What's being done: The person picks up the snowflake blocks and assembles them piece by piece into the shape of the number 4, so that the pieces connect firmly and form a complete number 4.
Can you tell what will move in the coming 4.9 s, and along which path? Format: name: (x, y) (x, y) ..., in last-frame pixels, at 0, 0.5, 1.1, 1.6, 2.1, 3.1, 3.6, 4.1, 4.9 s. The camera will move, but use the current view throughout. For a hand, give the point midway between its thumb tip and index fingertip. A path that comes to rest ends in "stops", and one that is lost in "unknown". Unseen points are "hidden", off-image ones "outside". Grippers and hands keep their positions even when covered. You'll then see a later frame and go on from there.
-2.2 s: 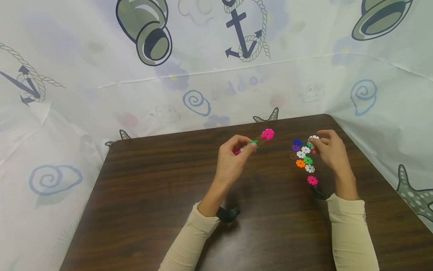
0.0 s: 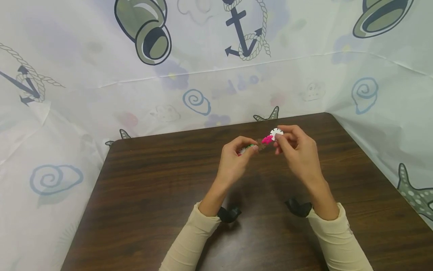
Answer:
light green snowflake block: (309, 159) (309, 159) (309, 159) (309, 159) (309, 159) (309, 159) (309, 159) (307, 157) (306, 141)
right hand: (270, 132) (268, 132) (274, 128) (310, 121) (319, 131) (319, 153) (309, 155) (307, 157) (303, 143)

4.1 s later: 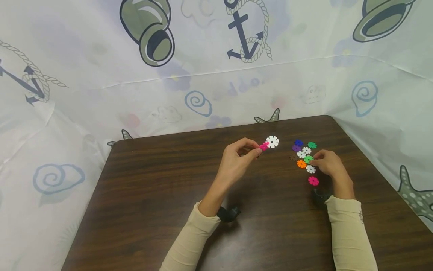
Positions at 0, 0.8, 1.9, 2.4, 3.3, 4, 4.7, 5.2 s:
multicolored snowflake block assembly: (260, 148) (259, 148) (258, 147) (257, 147) (255, 148) (253, 149) (247, 149) (245, 137)
white snowflake block: (272, 142) (272, 142) (269, 142) (269, 141) (267, 142) (264, 146) (259, 147) (263, 139)
light green snowflake block: (308, 159) (307, 143) (292, 132) (283, 135) (276, 138) (272, 144) (267, 147) (271, 140)
left hand: (255, 149) (254, 150) (254, 148) (253, 147) (252, 147) (248, 149) (245, 144) (254, 162)
right hand: (307, 159) (304, 145) (287, 130) (281, 134) (274, 138) (270, 143) (265, 147) (269, 141)

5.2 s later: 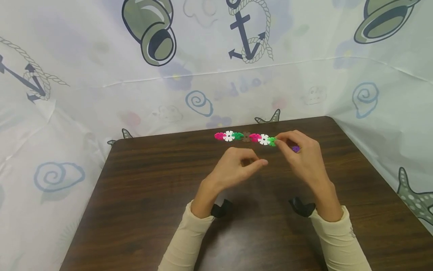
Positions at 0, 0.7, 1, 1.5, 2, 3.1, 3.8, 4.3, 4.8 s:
multicolored snowflake block assembly: (246, 137) (237, 132) (237, 125) (227, 119) (226, 118) (230, 121) stops
white snowflake block: (264, 139) (251, 141) (247, 137) (239, 132) (238, 132) (240, 134) stops
light green snowflake block: (272, 141) (259, 145) (254, 141) (245, 136) (244, 137) (246, 137) stops
white snowflake block: hidden (307, 152) (307, 152) (307, 152) (307, 152) (307, 152) (302, 157) (298, 157) (302, 156)
left hand: (255, 162) (248, 149) (244, 144) (236, 138) (235, 138) (238, 140) stops
right hand: (270, 142) (256, 147) (260, 145) (312, 131) (324, 146) (298, 152) (297, 157) (292, 155) (296, 153)

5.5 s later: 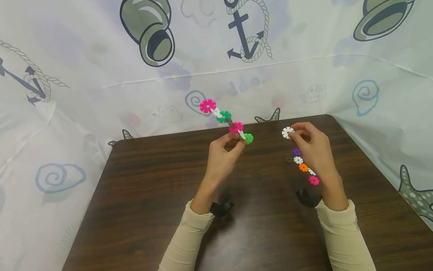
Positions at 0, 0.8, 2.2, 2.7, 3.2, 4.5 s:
multicolored snowflake block assembly: (231, 123) (235, 126) (245, 131) (244, 130) (235, 127) (236, 128)
white snowflake block: (242, 135) (246, 138) hidden (253, 139) (247, 136) (248, 137)
light green snowflake block: (248, 139) (251, 141) stops
white snowflake block: (288, 132) (275, 127) (258, 135) (259, 136) (253, 133) (255, 133)
right hand: (285, 131) (272, 125) (252, 136) (256, 133) (314, 124) (299, 154)

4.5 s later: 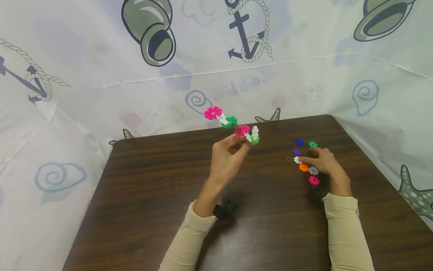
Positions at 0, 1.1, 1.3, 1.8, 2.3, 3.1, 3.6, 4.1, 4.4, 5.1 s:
multicolored snowflake block assembly: (237, 127) (237, 129) (238, 129) (238, 129) (238, 129) (238, 127) (244, 126) (251, 129) (252, 128) (244, 125)
white snowflake block: (248, 137) (249, 138) (249, 138) (250, 138) (249, 138) (249, 139) (252, 141) (256, 143) (256, 142) (252, 139)
light green snowflake block: (254, 141) (255, 141) (255, 141) (256, 142) (256, 141) (255, 143) (258, 146) (261, 150) (260, 148) (257, 145)
white snowflake block: (255, 132) (256, 134) (257, 134) (257, 134) (257, 134) (256, 134) (260, 138) (265, 142) (264, 142) (259, 138)
brown snowflake block: (289, 160) (293, 158) (294, 159) (293, 156) (294, 142) (283, 128) (276, 131) (269, 135) (266, 135) (264, 129)
left hand: (244, 143) (245, 144) (245, 145) (246, 145) (245, 145) (246, 145) (248, 147) (251, 150) (251, 149) (247, 146)
right hand: (299, 154) (289, 157) (288, 155) (288, 155) (287, 141) (281, 128) (275, 131) (270, 134) (267, 134) (290, 124)

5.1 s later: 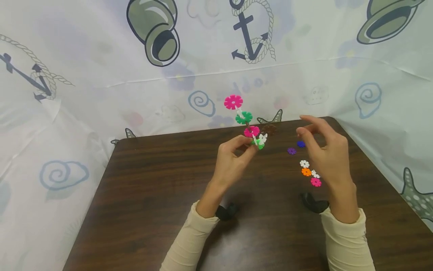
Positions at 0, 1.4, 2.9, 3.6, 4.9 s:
purple snowflake block: (292, 151) (292, 151) (288, 152) (285, 154) (282, 127)
right hand: (293, 125) (316, 154) (283, 153) (279, 153) (279, 128)

